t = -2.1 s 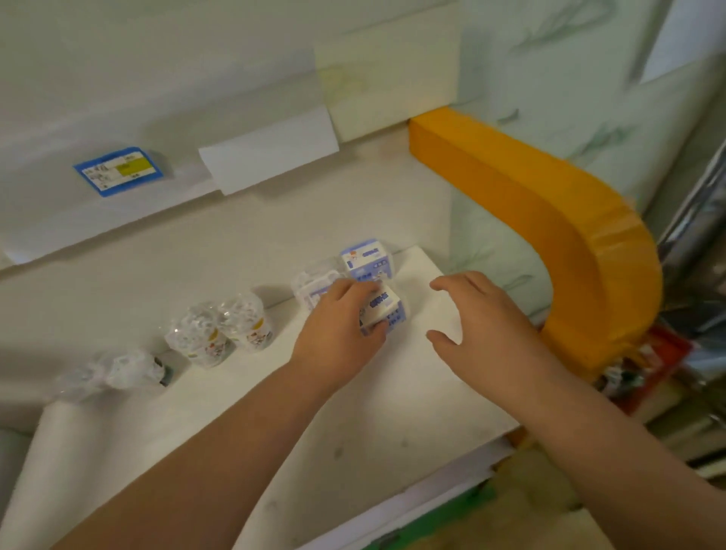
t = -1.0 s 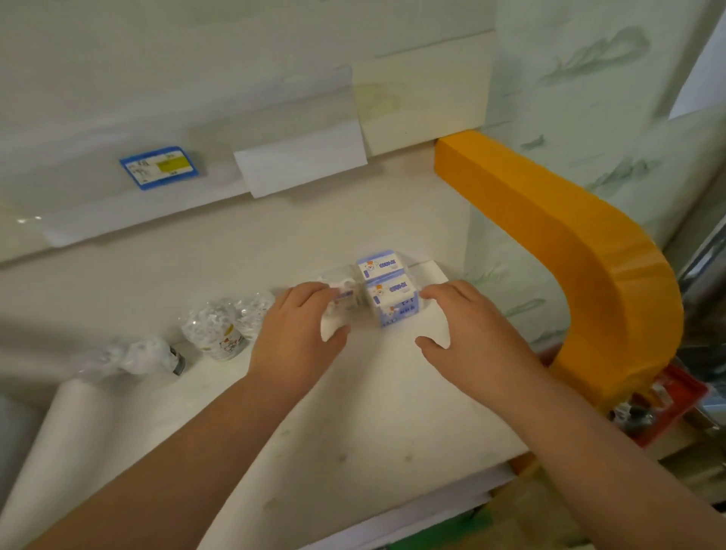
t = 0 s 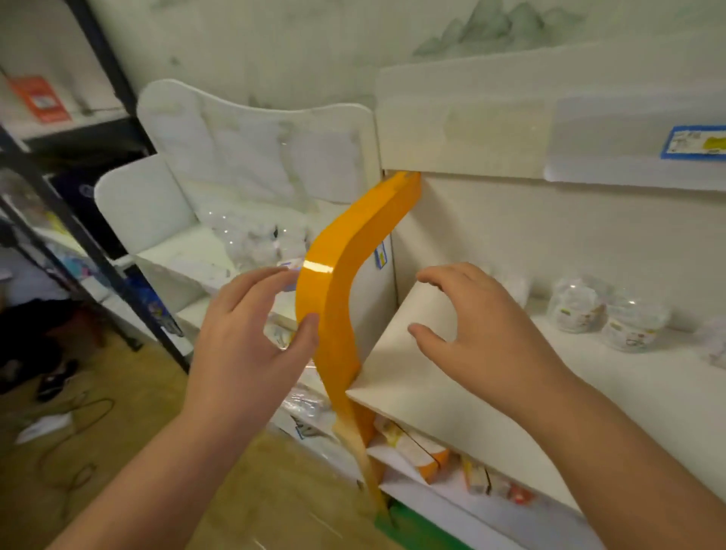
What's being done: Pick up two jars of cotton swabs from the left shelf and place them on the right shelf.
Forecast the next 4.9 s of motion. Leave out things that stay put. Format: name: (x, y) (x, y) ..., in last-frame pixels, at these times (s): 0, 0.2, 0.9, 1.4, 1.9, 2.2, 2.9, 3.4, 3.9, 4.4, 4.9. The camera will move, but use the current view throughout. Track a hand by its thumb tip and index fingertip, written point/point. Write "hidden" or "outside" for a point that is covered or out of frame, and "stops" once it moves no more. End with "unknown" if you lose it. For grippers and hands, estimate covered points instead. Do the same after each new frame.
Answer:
large clear cotton swab jar: hidden (216, 224) (216, 224) (216, 224) (216, 224) (217, 219) (209, 208) (202, 199) (219, 255) (300, 383) (474, 388)
large clear cotton swab jar: hidden (230, 226) (230, 226) (230, 226) (230, 226) (229, 222) (228, 211) (237, 192) (252, 286) (355, 473) (593, 484)
left hand: (317, 315)/(300, 269) (206, 327)/(185, 280) (109, 307)/(101, 274) (157, 244)/(154, 220) (189, 221)/(191, 205) (207, 222)/(212, 202) (202, 209)/(205, 186) (195, 199)/(194, 174) (197, 263)/(210, 222) (260, 408)/(305, 347) (457, 414)/(497, 349)
right hand: (413, 325)/(413, 274) (293, 326)/(294, 277) (178, 302)/(185, 269) (191, 241)/(200, 220) (211, 216)/(220, 201) (211, 217)/(224, 200) (202, 207)/(216, 188) (202, 188)/(220, 161) (182, 277)/(219, 242) (242, 442)/(317, 425) (492, 445)/(598, 420)

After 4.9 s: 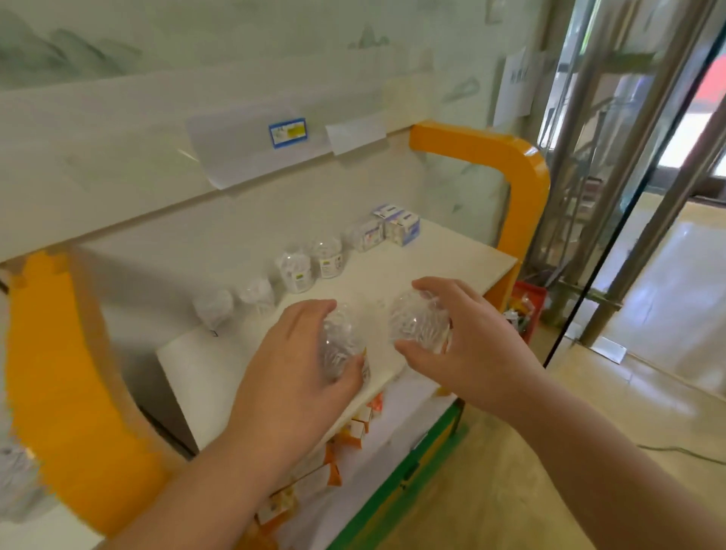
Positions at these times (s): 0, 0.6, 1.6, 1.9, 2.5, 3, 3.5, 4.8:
large clear cotton swab jar: (341, 344) (323, 294) (315, 280) stops
large clear cotton swab jar: (419, 321) (372, 268) (338, 268) (334, 261) (348, 264) stops
left hand: (365, 357)/(339, 297) (351, 295)/(324, 260) (339, 277)/(308, 245) (324, 276)/(290, 241) (279, 325)/(221, 284) outside outside outside
right hand: (396, 344)/(411, 276) (377, 269)/(369, 229) (352, 258)/(338, 222) (346, 248)/(328, 218) (283, 297)/(260, 265) (12, 546)/outside outside outside

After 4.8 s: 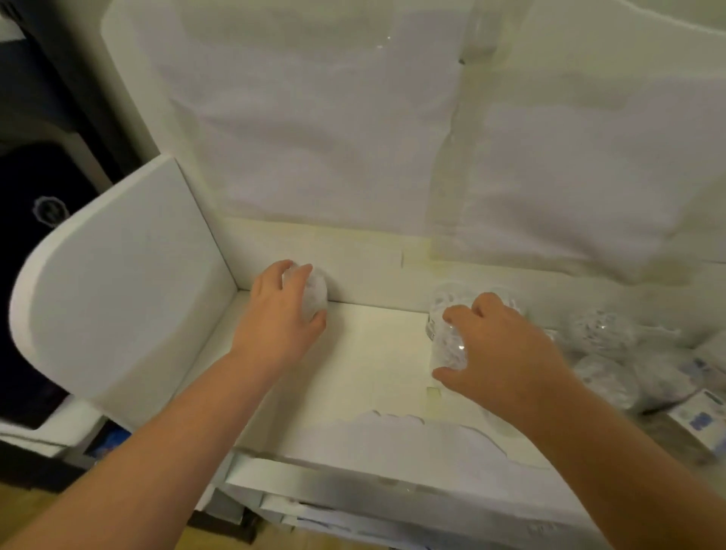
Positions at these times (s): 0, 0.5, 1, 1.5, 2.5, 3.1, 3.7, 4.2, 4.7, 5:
small clear cotton swab jar: (309, 290) (334, 294) (476, 320) outside hidden outside outside outside outside outside
large clear cotton swab jar: (453, 345) (461, 340) (632, 342) outside hidden outside outside outside outside outside
left hand: (321, 313)/(306, 266) (350, 308)/(334, 265) (490, 340)/(470, 271) outside unknown
right hand: (429, 366)/(442, 310) (436, 361)/(454, 298) (599, 373)/(663, 291) unknown

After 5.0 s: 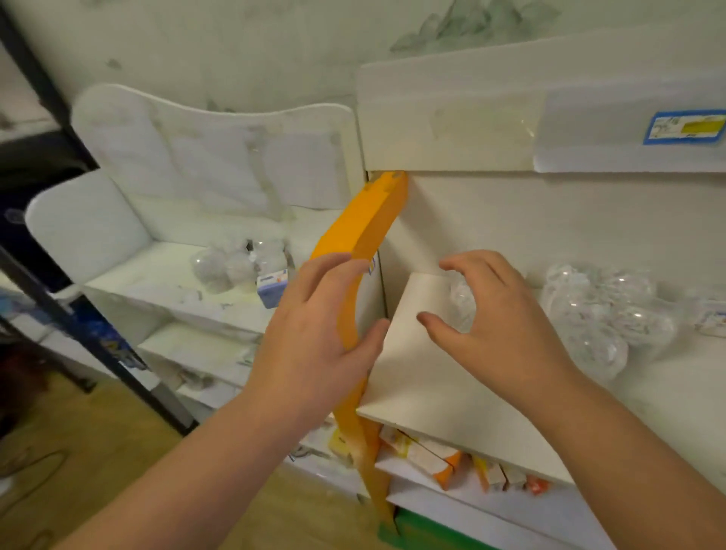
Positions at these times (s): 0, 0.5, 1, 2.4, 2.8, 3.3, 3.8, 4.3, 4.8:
small clear cotton swab jar: hidden hidden (132, 239) (202, 234) (197, 236) (155, 232) (150, 324) (288, 411) (482, 374)
large clear cotton swab jar: (211, 270) (211, 270) (211, 270) (211, 270) (208, 263) (205, 274) (244, 419) (432, 549) (661, 504)
left hand: (385, 321)/(368, 259) (182, 320)/(168, 272) (138, 296)/(132, 260) (210, 249)/(217, 231) (205, 249)/(211, 231) (165, 243)/(172, 217) (161, 345)/(170, 306) (291, 439)/(324, 389) (493, 408)/(523, 358)
right hand: (424, 317)/(438, 265) (234, 297)/(239, 248) (194, 300)/(203, 266) (175, 265)/(192, 238) (162, 257)/(188, 230) (137, 267)/(168, 238) (116, 407)/(176, 374) (288, 516)/(379, 506) (553, 465)/(677, 443)

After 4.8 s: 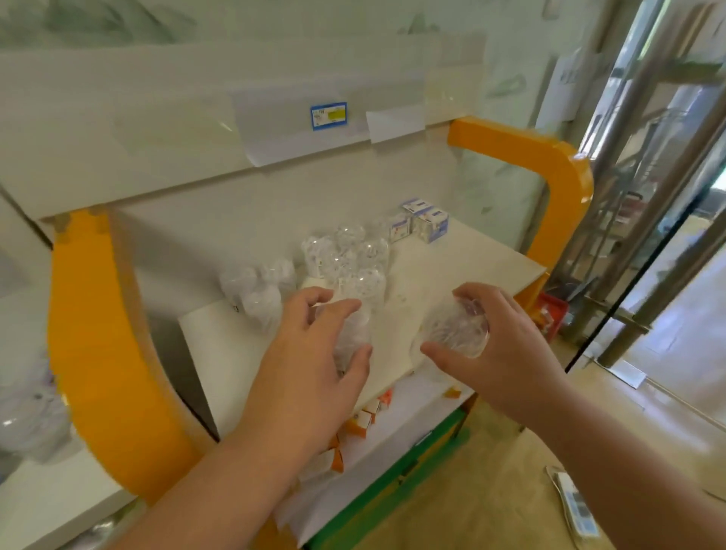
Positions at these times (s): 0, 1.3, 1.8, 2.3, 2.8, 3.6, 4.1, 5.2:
small clear cotton swab jar: (349, 333) (301, 285) (306, 290) stops
large clear cotton swab jar: (451, 332) (393, 275) (389, 272) (397, 272) stops
left hand: (372, 350)/(365, 300) (319, 291)/(300, 268) (328, 305)/(304, 272) (291, 341)/(253, 301) outside outside outside outside
right hand: (424, 350)/(452, 288) (410, 276)/(394, 231) (394, 260)/(380, 225) (317, 310)/(293, 273) (118, 468)/(66, 398) outside outside outside

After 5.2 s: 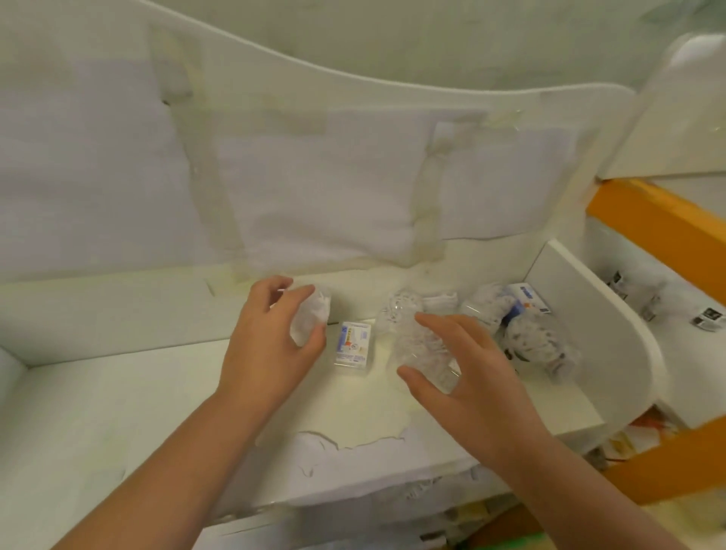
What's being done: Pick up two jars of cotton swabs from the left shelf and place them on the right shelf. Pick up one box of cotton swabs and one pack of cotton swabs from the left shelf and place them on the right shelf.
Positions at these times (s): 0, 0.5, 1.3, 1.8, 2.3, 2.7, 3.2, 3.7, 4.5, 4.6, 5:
small clear cotton swab jar: (310, 314) (497, 357) outside outside outside outside outside outside hidden hidden hidden
small clear cotton swab jar: (424, 352) (692, 441) outside outside outside outside outside hidden hidden hidden hidden
left hand: (319, 327)/(312, 293) (530, 397)/(518, 339) outside outside outside outside outside outside (623, 536)/(558, 453) (578, 505)/(522, 427) (428, 408)/(392, 358)
right hand: (403, 373)/(413, 315) (687, 468)/(712, 392) outside outside outside outside outside outside outside (719, 473)/(682, 396) (502, 391)/(490, 335)

